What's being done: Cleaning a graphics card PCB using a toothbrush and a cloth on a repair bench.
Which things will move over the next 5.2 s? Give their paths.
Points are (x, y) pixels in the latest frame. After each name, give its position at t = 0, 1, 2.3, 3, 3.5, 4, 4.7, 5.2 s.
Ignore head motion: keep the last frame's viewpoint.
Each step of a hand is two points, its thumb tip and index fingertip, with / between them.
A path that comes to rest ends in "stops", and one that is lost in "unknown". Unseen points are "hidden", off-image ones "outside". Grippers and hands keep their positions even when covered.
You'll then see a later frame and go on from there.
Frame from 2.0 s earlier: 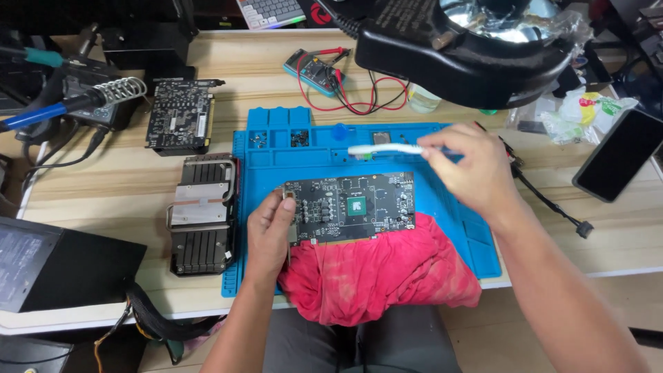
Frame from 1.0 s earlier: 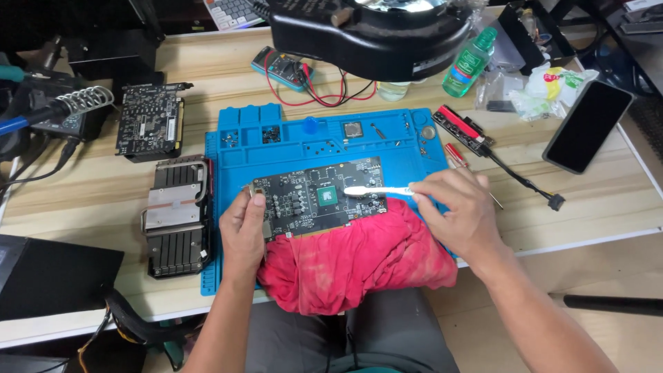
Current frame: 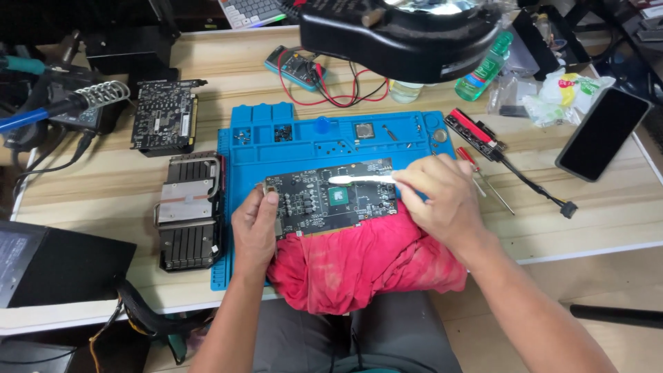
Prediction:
white toothbrush: (381, 179) (368, 183) (391, 157) (350, 110) (383, 161) (383, 170) (399, 181) (399, 190)
left hand: (272, 196)/(277, 212) (273, 194)/(281, 203) (277, 194)/(282, 211) (278, 193)/(277, 213) (277, 193)/(278, 213) (276, 194)/(278, 213) (275, 194)/(282, 205) (274, 194)/(283, 199)
right hand: (405, 184)/(400, 181) (392, 193)/(385, 190) (413, 164)/(407, 160) (364, 110)/(364, 108) (404, 161)/(396, 155) (403, 175)/(398, 172) (424, 186)/(416, 184) (422, 196)/(415, 193)

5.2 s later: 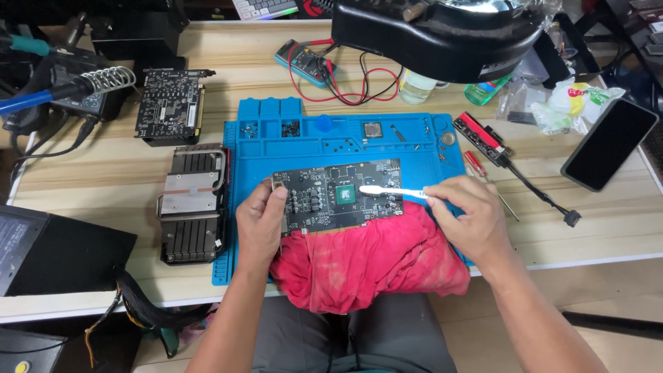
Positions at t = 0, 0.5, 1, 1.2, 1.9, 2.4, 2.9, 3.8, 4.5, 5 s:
white toothbrush: (409, 193) (420, 201) (422, 223) stops
blue bottle cap: (324, 122) (324, 122) (324, 122) (324, 122) (324, 122) (323, 125) (338, 123) stops
right hand: (431, 200)/(425, 197) (442, 210)/(434, 206) (443, 221)/(436, 217) (440, 225)/(433, 218) (350, 128)/(344, 120) (333, 132)/(318, 117) (343, 130)/(336, 117) (342, 134)/(339, 120) (351, 132)/(343, 116) (363, 123)/(355, 107)

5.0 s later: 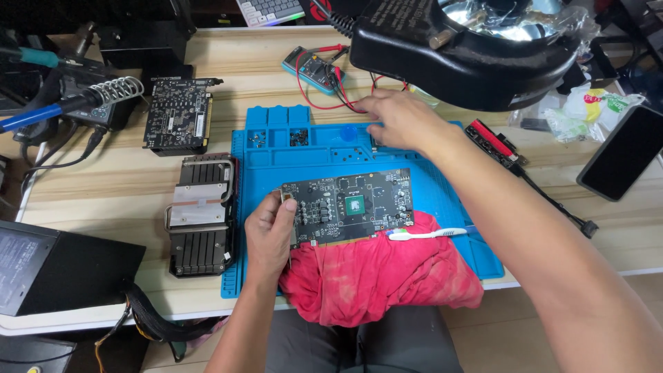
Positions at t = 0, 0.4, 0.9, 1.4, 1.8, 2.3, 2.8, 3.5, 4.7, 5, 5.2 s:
graphics card PCB with green chip: (347, 207) (348, 207) (346, 208) (348, 208) (346, 207) (338, 197) stops
blue bottle cap: (349, 133) (349, 133) (349, 133) (352, 129) (378, 156) (380, 247) (374, 248) (379, 262) stops
left hand: (290, 203)/(296, 212) (293, 202)/(297, 212) (288, 206)/(292, 220) (288, 207)/(292, 222) (286, 204)/(294, 209) (280, 197)/(287, 198) (284, 197)/(290, 205) (282, 197)/(286, 208) (286, 198)/(274, 223) stops
right hand: (371, 130)/(363, 114) (445, 200)/(439, 194) (362, 133)/(359, 121) (351, 135)/(349, 123) (377, 166)/(384, 152) (379, 260)/(386, 243) (374, 261)/(380, 247) (381, 271)/(369, 251) (486, 223)/(445, 225) (474, 224)/(441, 224) (468, 225)/(441, 226)

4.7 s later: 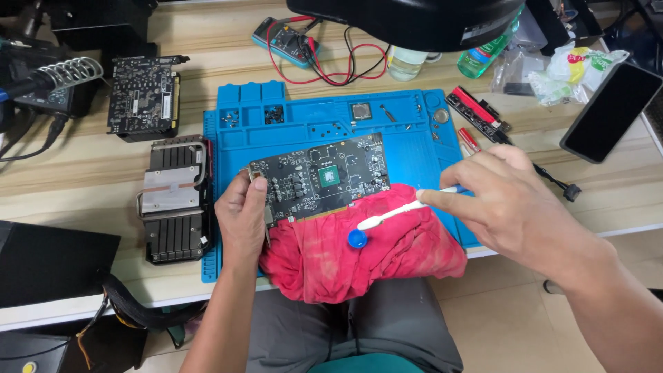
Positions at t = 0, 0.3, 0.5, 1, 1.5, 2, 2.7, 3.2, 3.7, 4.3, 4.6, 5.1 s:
white toothbrush: (412, 205) (404, 206) (404, 207) (397, 216) (395, 218) (387, 146) (377, 137) (395, 141) (406, 210) (400, 213) (423, 165) (403, 146)
left hand: (261, 180)/(251, 206) (261, 180)/(251, 205) (261, 181)/(251, 206) (260, 181)/(252, 205) (260, 182)/(250, 206) (259, 183)/(261, 198) (260, 183)/(261, 202) (261, 184)/(263, 198) (262, 181)/(250, 208) (263, 182)/(250, 207) (262, 182)/(249, 208) (260, 184)/(260, 203)
right hand: (464, 193)/(423, 198) (451, 195)/(417, 196) (445, 196)/(417, 199) (432, 198)/(407, 210) (430, 202)/(410, 208) (411, 151)/(403, 142) (399, 142)/(390, 137) (416, 146)/(409, 142) (436, 201)/(421, 205) (432, 205)/(417, 206) (444, 168)/(434, 160) (426, 151)/(418, 143)

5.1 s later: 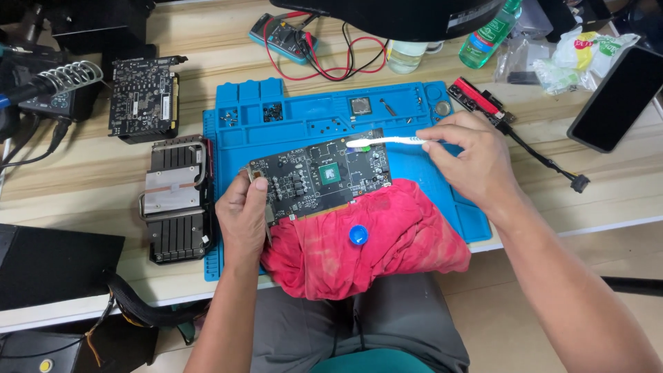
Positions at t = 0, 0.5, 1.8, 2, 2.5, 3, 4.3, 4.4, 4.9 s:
white toothbrush: (404, 140) (406, 164) (400, 171) (379, 149) (380, 141) (373, 148) (365, 174) (373, 176) (389, 221)
right hand: (428, 145)/(420, 136) (431, 166)/(422, 159) (430, 169)/(419, 166) (406, 148)/(399, 144) (403, 141)/(396, 140) (400, 148)/(393, 146) (390, 169)/(383, 173) (404, 178)/(394, 179) (418, 212)/(409, 216)

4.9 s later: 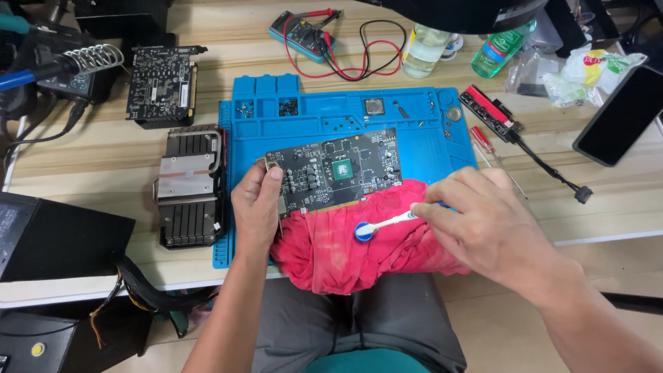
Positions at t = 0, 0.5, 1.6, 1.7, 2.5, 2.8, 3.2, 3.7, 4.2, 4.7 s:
graphics card PCB with green chip: (334, 171) (329, 162) (348, 145) (352, 144) stops
white toothbrush: (402, 218) (402, 219) (421, 154) (412, 141) (411, 136) (423, 148) (413, 220) (414, 214) (401, 136) (404, 142)
left hand: (276, 170)/(276, 187) (263, 163)/(268, 181) (378, 73)/(365, 91) (392, 76)/(379, 95) (388, 70)/(365, 95) (385, 69)/(358, 92) (388, 70)/(356, 95) (387, 70)/(350, 94) (388, 68)/(351, 97) (390, 72)/(352, 99)
right hand: (430, 210)/(422, 213) (433, 211)/(423, 215) (451, 162)/(445, 153) (442, 147)/(437, 139) (436, 141)/(430, 136) (451, 154)/(446, 147) (442, 217)/(432, 215) (442, 209)/(432, 207) (430, 142)/(423, 135) (436, 147)/(429, 142)

